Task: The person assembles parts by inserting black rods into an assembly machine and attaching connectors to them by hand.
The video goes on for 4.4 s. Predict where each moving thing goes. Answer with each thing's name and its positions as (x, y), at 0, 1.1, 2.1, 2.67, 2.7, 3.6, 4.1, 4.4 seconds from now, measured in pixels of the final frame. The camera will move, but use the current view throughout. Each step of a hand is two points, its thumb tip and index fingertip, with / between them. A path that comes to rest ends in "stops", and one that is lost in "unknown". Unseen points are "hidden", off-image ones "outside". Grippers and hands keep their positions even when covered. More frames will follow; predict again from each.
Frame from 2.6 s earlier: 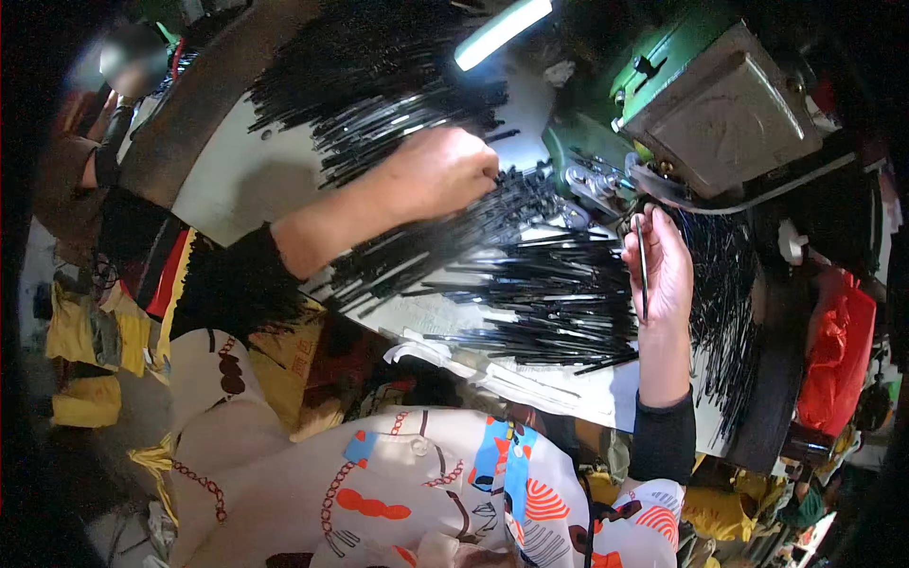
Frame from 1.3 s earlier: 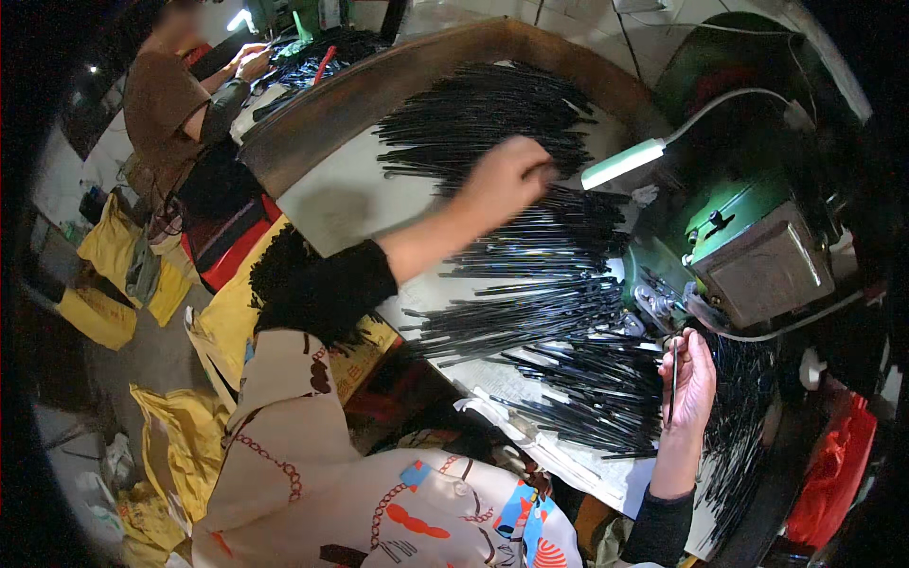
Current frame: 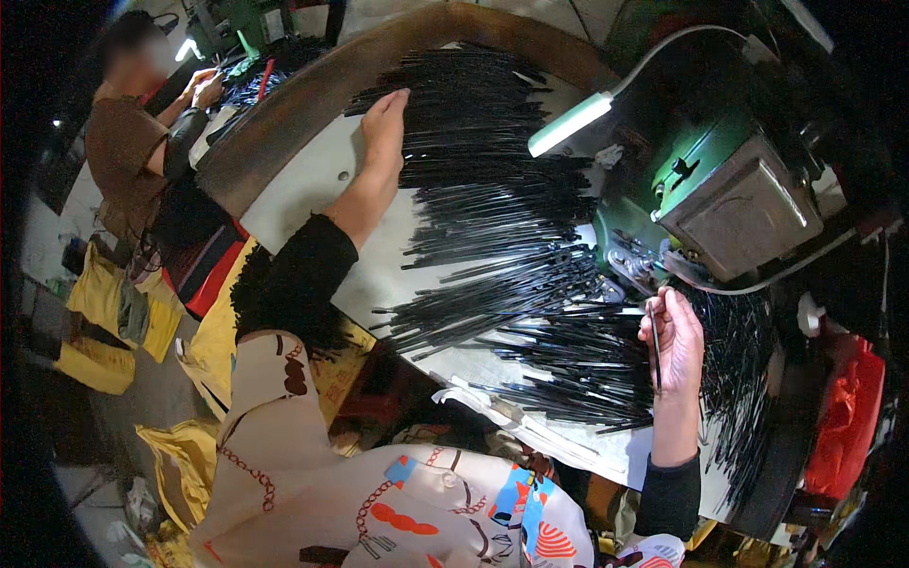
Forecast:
black hinged rib with wire link: (655, 341) (654, 343) (653, 343) (652, 345) (651, 345) (650, 344) (632, 342) (628, 342)
black rod with connector: hidden hidden hidden hidden hidden hidden (523, 270) (545, 271)
left hand: (404, 93)/(408, 88) (387, 112)/(386, 114) (533, 242)/(541, 208) (531, 257)/(531, 244) (532, 260)/(531, 247) (538, 240)/(526, 236) (576, 249)/(578, 236) (586, 262)/(585, 253)
right hand: (675, 293)/(661, 291) (675, 295)/(660, 291) (674, 294)/(659, 292) (672, 294)/(657, 293) (673, 294)/(657, 293) (670, 293)/(655, 291) (638, 300)/(625, 293) (633, 297)/(623, 288)

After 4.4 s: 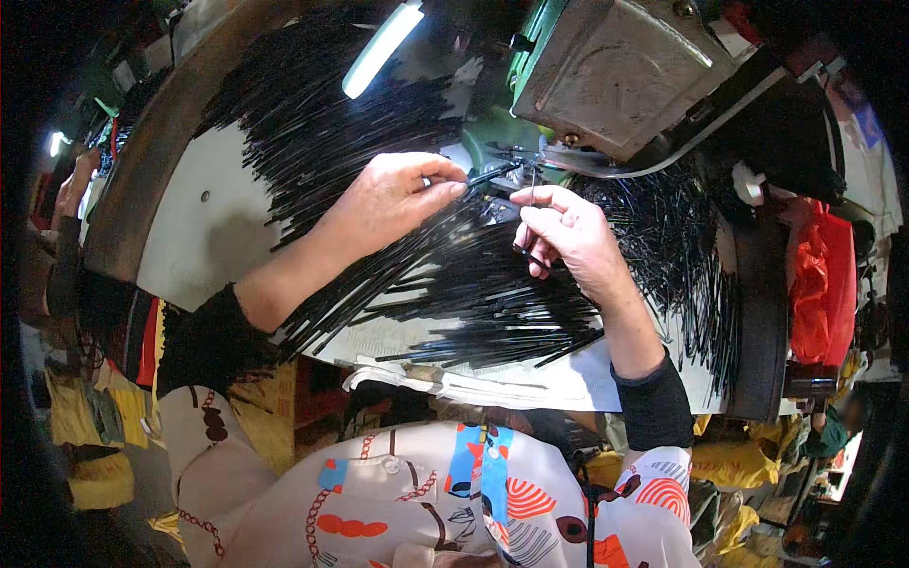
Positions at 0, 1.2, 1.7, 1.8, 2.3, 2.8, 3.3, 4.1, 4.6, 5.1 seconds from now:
black hinged rib with wire link: (538, 260) (554, 272) (525, 230) (528, 220) (554, 194) (568, 175) (567, 175) (541, 203) (539, 217) (526, 277)
black rod with connector: (419, 213) (411, 232) (417, 253) (418, 241) (463, 199) (520, 158) (523, 158) (524, 194) (532, 205) (524, 263)
left hand: (459, 189)/(459, 179) (480, 194)/(473, 214) (488, 218)/(479, 228) (488, 220)/(476, 230) (499, 200)/(480, 214) (511, 155)/(492, 174) (514, 156)/(496, 174) (509, 187)/(491, 204) (470, 194)/(456, 185) (480, 169)/(478, 166)
right hand: (527, 210)/(516, 203) (530, 209)/(514, 204) (508, 236)/(501, 230) (515, 227)/(508, 216) (561, 195)/(543, 191) (594, 181)/(580, 176) (594, 181)/(580, 174) (549, 205)/(549, 192) (546, 235)/(545, 221) (519, 258)/(513, 223)

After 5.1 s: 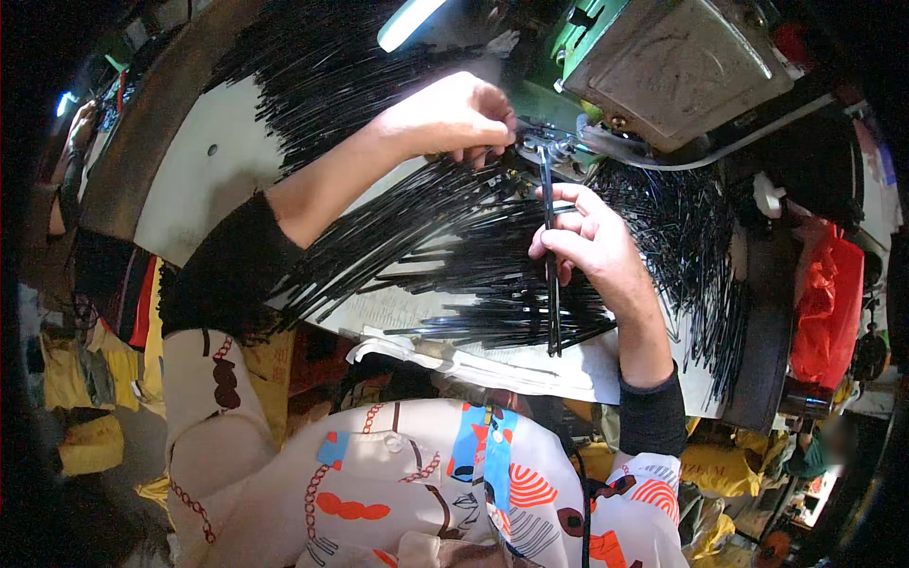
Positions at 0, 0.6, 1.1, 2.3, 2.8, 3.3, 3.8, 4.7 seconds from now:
thin black rod with connector: (419, 206) (453, 199) (467, 207) (481, 210) (510, 221) (500, 241) stops
left hand: (514, 139)/(511, 136) (538, 141)/(543, 131) (545, 146)/(547, 137) (559, 145)/(549, 150) (570, 150)/(556, 166) stops
right hand: (547, 236)/(542, 199) (547, 218)/(541, 195) (553, 215)/(548, 191) (563, 206)/(554, 188) (570, 197)/(558, 193) (566, 184)/(559, 183) (566, 179)/(559, 178) (573, 170)/(559, 178)

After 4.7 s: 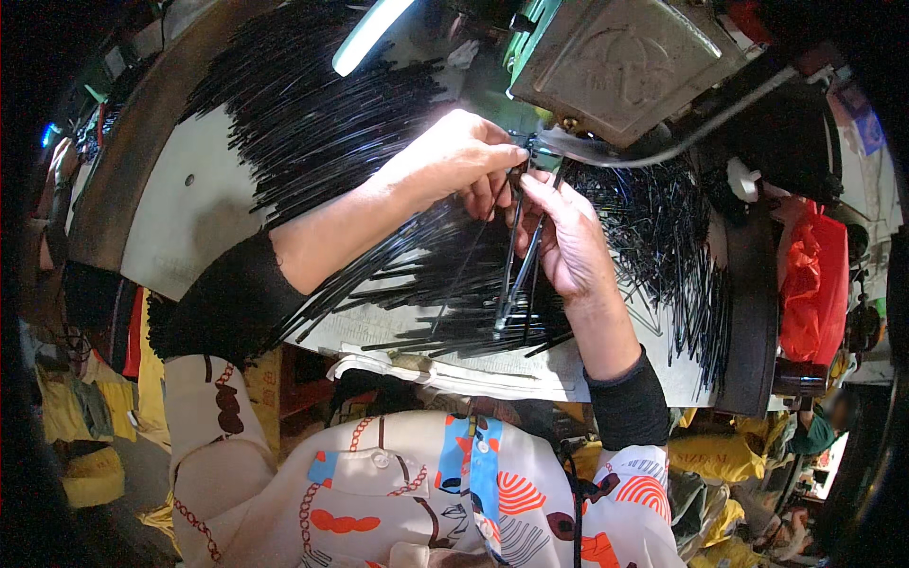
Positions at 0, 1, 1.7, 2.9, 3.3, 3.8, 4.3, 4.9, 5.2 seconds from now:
black hinged rib with wire link: hidden hidden (599, 229) (529, 206) (528, 204) (532, 190) (531, 179) stops
black rod with connector: hidden hidden hidden (428, 225) (432, 221) (430, 208) (428, 202) stops
left hand: (533, 154)/(515, 175) (495, 198)/(485, 194) (499, 201)/(497, 190) (514, 183)/(504, 192) (515, 180)/(505, 189) (505, 171)/(498, 176) (509, 164)/(505, 166) stops
right hand: (531, 175)/(519, 185) (695, 264)/(705, 248) (598, 220)/(600, 215) (541, 205)/(542, 199) (549, 190)/(553, 189) (544, 204)/(533, 191) (548, 190)/(537, 180) stops

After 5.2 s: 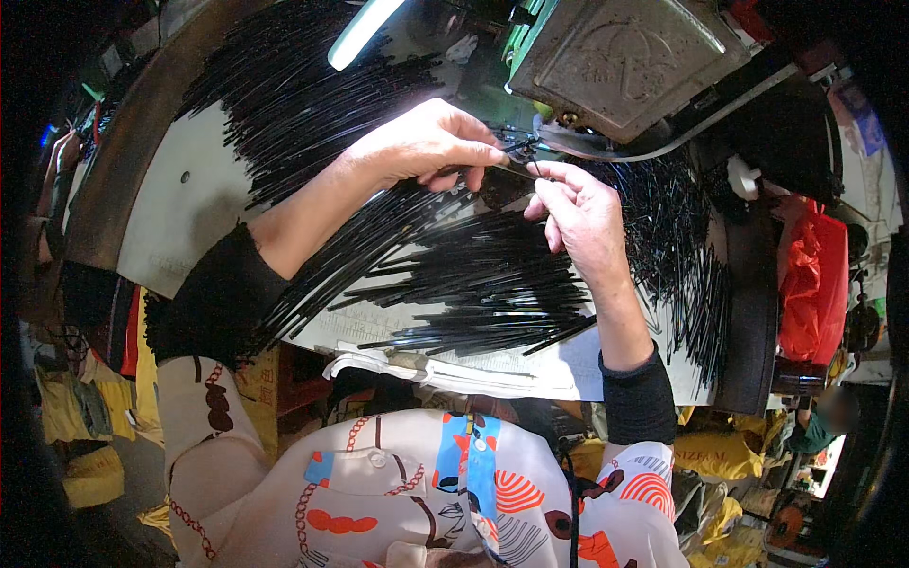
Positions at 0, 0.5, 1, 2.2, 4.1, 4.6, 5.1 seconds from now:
black hinged rib with wire link: (523, 172) (533, 194) (567, 208) (513, 246) (527, 238) (528, 240) (514, 231)
black rod with connector: (426, 196) (422, 202) (367, 158) hidden hidden hidden hidden
black rod with connector: hidden hidden hidden (397, 203) (414, 199) (413, 203) (403, 182)
left hand: (502, 156)/(499, 161) (511, 158)/(506, 169) (446, 128)/(440, 117) (463, 158)/(457, 145) (489, 157)/(482, 173) (489, 158)/(482, 173) (471, 146)/(456, 165)
right hand: (542, 182)/(531, 173) (571, 169)/(559, 157) (608, 168)/(591, 163) (511, 205)/(496, 188) (526, 193)/(511, 179) (525, 195)/(508, 181) (514, 197)/(495, 178)

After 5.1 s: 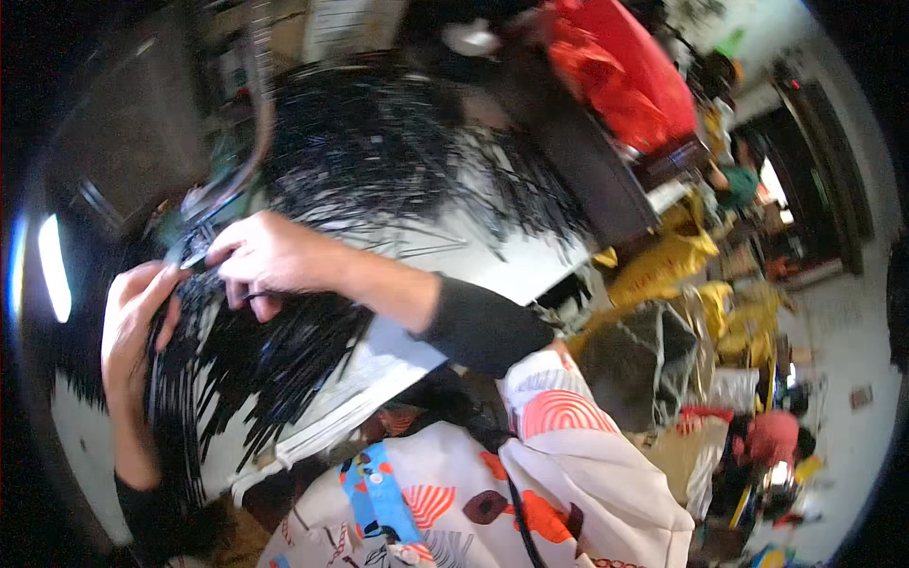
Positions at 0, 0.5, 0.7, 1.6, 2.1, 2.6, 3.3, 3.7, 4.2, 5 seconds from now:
black hinged rib with wire link: (256, 294) (242, 316) (247, 318) (207, 319) (218, 326) (224, 333) (230, 290) (244, 247) (243, 197) (245, 196)
black rod with connector: (159, 341) (145, 339) (151, 333) (157, 340) (151, 332) (156, 340) (189, 354) (198, 329) (195, 225) (199, 222)
left hand: (173, 268)/(183, 286) (151, 269)/(161, 273) (154, 267)/(165, 271) (160, 275)/(175, 281) (150, 269)/(162, 272) (158, 276)/(171, 274) (209, 305)/(207, 333) (219, 296)/(220, 322) (181, 233)/(185, 268) (183, 230)/(186, 262)
right hand: (226, 275)/(214, 267) (219, 326)/(211, 327) (223, 337)/(215, 337) (197, 331)/(203, 326) (197, 316)/(200, 324) (216, 350)/(236, 359) (227, 309)/(222, 296) (238, 239)/(231, 244) (269, 179)/(256, 185) (272, 175)/(258, 184)

